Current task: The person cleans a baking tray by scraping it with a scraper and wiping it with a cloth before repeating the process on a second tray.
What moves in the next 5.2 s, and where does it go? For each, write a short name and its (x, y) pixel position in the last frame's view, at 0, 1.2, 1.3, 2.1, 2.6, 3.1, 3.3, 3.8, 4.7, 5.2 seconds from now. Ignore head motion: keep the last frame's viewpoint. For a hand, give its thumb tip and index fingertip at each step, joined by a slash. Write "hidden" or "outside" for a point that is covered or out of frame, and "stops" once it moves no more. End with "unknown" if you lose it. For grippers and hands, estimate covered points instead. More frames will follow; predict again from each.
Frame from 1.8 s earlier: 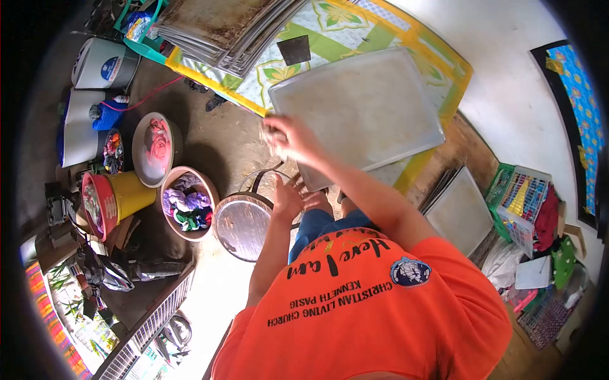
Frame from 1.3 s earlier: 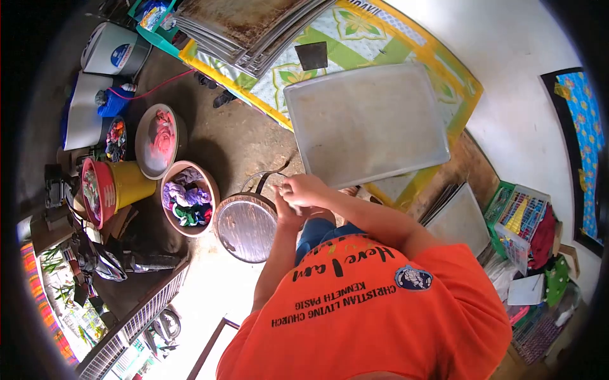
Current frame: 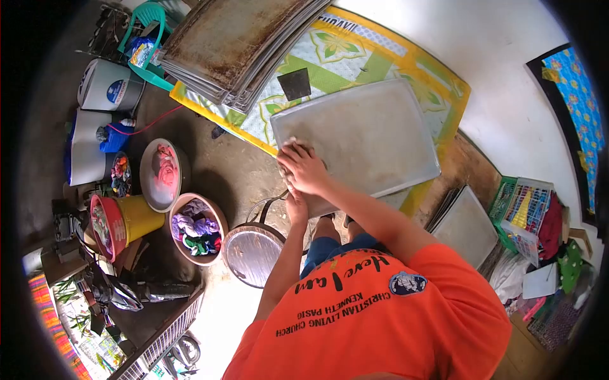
silver baking tray: (358, 142) (354, 148) (357, 148) (357, 151) (355, 147) (357, 150) (358, 149) (363, 148) (371, 189) (368, 160)
beige cleaning cloth: (289, 157) (428, 182) (412, 192) (374, 115) (291, 183) (328, 121) (406, 97) (405, 170) (405, 168) (435, 210)
left hand: (292, 185)/(300, 189) (298, 185)/(299, 195) (299, 184)/(299, 194) (310, 220)/(298, 202) (311, 221)/(311, 214) (311, 219)/(313, 215) (307, 216)/(308, 210) (307, 215)/(305, 208) (369, 235)/(363, 201) (331, 214)/(345, 196)
right hand: (288, 178)/(281, 158) (427, 186)/(432, 172) (410, 197)/(414, 188) (364, 113)/(387, 102) (295, 193)/(286, 190) (338, 115)/(332, 100) (408, 101)/(417, 89) (408, 178)/(404, 167) (408, 168)/(418, 146) (435, 208)/(447, 194)

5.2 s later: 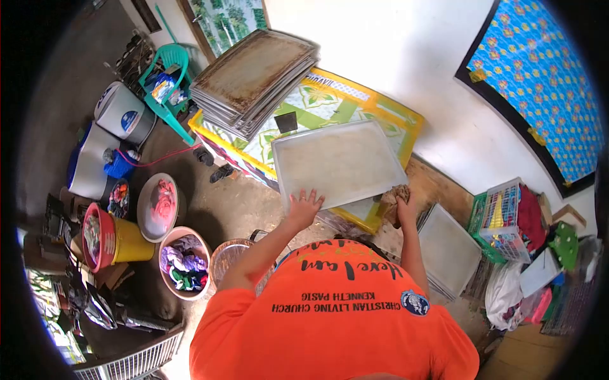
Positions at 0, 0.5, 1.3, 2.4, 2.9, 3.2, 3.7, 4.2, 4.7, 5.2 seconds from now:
silver baking tray: (338, 164) (330, 140) (329, 122) (322, 123) (325, 128) (337, 122) (333, 126) (330, 126) (334, 125) (339, 126)
beige cleaning cloth: (399, 201) (385, 158) (377, 82) (327, 146) (369, 87) (305, 115) (375, 92) (377, 87) (389, 90) (394, 86)
left hand: (311, 211)/(322, 196) (280, 136)/(285, 131) (304, 116)/(291, 123) (296, 118)/(288, 116) (297, 124)/(289, 123) (299, 126)/(290, 125) (300, 125)/(291, 124) (301, 128)/(293, 126) (302, 120)/(292, 128) (307, 123)/(294, 132)
right hand: (398, 197)/(407, 187) (390, 156)/(410, 146) (378, 85)/(383, 70) (336, 144)/(335, 136) (370, 87)/(370, 72) (311, 123)/(304, 107) (383, 96)/(380, 73) (386, 88)/(383, 68) (393, 85)/(394, 73) (401, 82)/(403, 70)

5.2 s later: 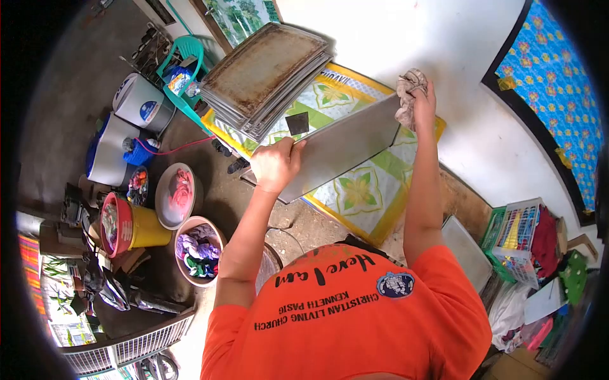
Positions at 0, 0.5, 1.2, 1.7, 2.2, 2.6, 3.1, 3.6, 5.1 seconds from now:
silver baking tray: (338, 147) (326, 130) (324, 131) (315, 134) (317, 146) (328, 139) (322, 138) (322, 147) (321, 150)
beige cleaning cloth: (409, 95) (402, 126) (392, 131) (321, 210) (372, 140) (280, 189) (321, 128) (368, 116) (300, 214)
left hand: (303, 143)/(289, 153) (266, 138)/(257, 146) (260, 150)/(255, 156) (258, 139)/(252, 146) (278, 128)/(267, 136) (288, 127)/(276, 138) (289, 125)/(277, 137) (291, 130)/(282, 142) (292, 134)/(279, 145)
right hand: (417, 92)/(420, 76) (408, 118)/(415, 109) (400, 119)/(392, 123) (323, 202)/(329, 203) (381, 132)/(394, 127) (272, 207)/(262, 199) (325, 136)/(332, 118) (371, 120)/(378, 106) (311, 200)/(302, 204)

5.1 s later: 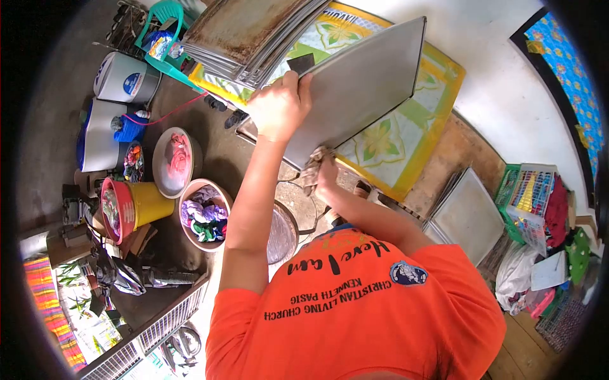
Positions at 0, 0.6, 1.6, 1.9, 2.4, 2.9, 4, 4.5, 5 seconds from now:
silver baking tray: (347, 95) (344, 103) (352, 94) (352, 103) (354, 96) (354, 87) (339, 104) (333, 106) (325, 102)
beige cleaning cloth: (315, 168) (375, 116) (330, 86) (411, 44) (418, 50) (410, 68) (309, 200) (253, 160) (252, 170)
left hand: (309, 76)/(291, 91) (310, 82)/(292, 92) (313, 84)/(291, 97) (318, 90)/(297, 100) (316, 90)/(297, 98) (310, 84)/(294, 88) (302, 83)/(288, 97) (287, 86)/(298, 99) (289, 94)/(296, 86)
right hand: (327, 151)/(317, 157) (379, 110)/(395, 101) (329, 95)/(332, 83) (415, 29)/(427, 26) (423, 25)/(429, 28) (413, 50)/(418, 54) (306, 184)/(313, 183) (260, 146)/(261, 130) (252, 160)/(254, 153)

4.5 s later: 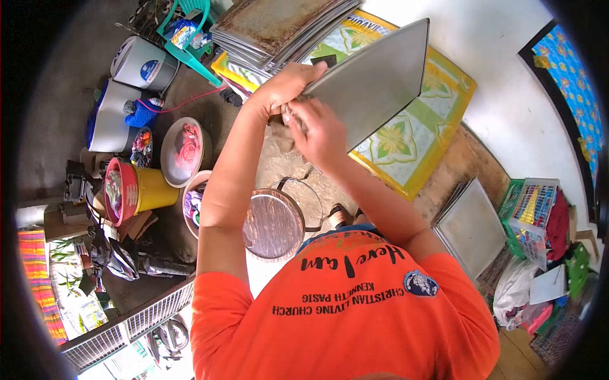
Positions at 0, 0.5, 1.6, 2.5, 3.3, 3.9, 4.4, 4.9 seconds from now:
silver baking tray: (362, 93) (354, 90) (381, 93) (380, 89) (374, 86) (383, 88) (387, 85) (371, 86)
beige cleaning cloth: (284, 131) (278, 143) (395, 103) (417, 73) (349, 85) (386, 57) (427, 74) (329, 187)
left hand: (323, 69)/(329, 83) (322, 78)/(328, 73) (344, 67)/(327, 83) (344, 74)/(328, 81) (301, 41)/(327, 71) (353, 70)/(330, 86) (357, 79)/(332, 91) (317, 46)/(330, 79)
right hand: (292, 119)/(295, 103) (280, 134)/(283, 127) (397, 96)/(409, 86) (430, 65)/(439, 62) (347, 89)/(352, 66) (390, 48)/(390, 29) (438, 56)/(440, 53) (334, 174)/(332, 160)

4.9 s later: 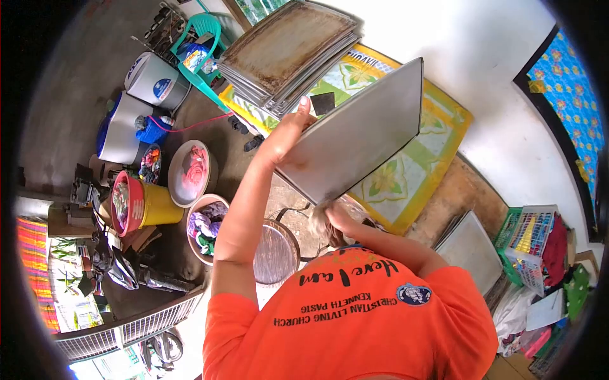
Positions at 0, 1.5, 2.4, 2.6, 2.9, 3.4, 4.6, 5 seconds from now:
silver baking tray: (354, 135) (368, 147) (364, 179) (359, 180) (366, 170) stops
beige cleaning cloth: (321, 222) (299, 185) (442, 213) (435, 209) (381, 208) (335, 186) (400, 138) (285, 176)
left hand: (303, 99)/(318, 127) (333, 130)/(330, 131) (334, 219)/(334, 218) (341, 228)/(343, 227) (351, 198)/(351, 190) (339, 200)/(347, 186) (317, 218)/(314, 204) (317, 214)/(315, 207)
right hand: (326, 211)/(325, 197) (300, 205)/(293, 187) (458, 205)/(463, 200) (450, 204)/(457, 198) (387, 202)/(393, 186) (341, 178)/(344, 167) (389, 138)/(400, 127) (284, 180)/(275, 170)

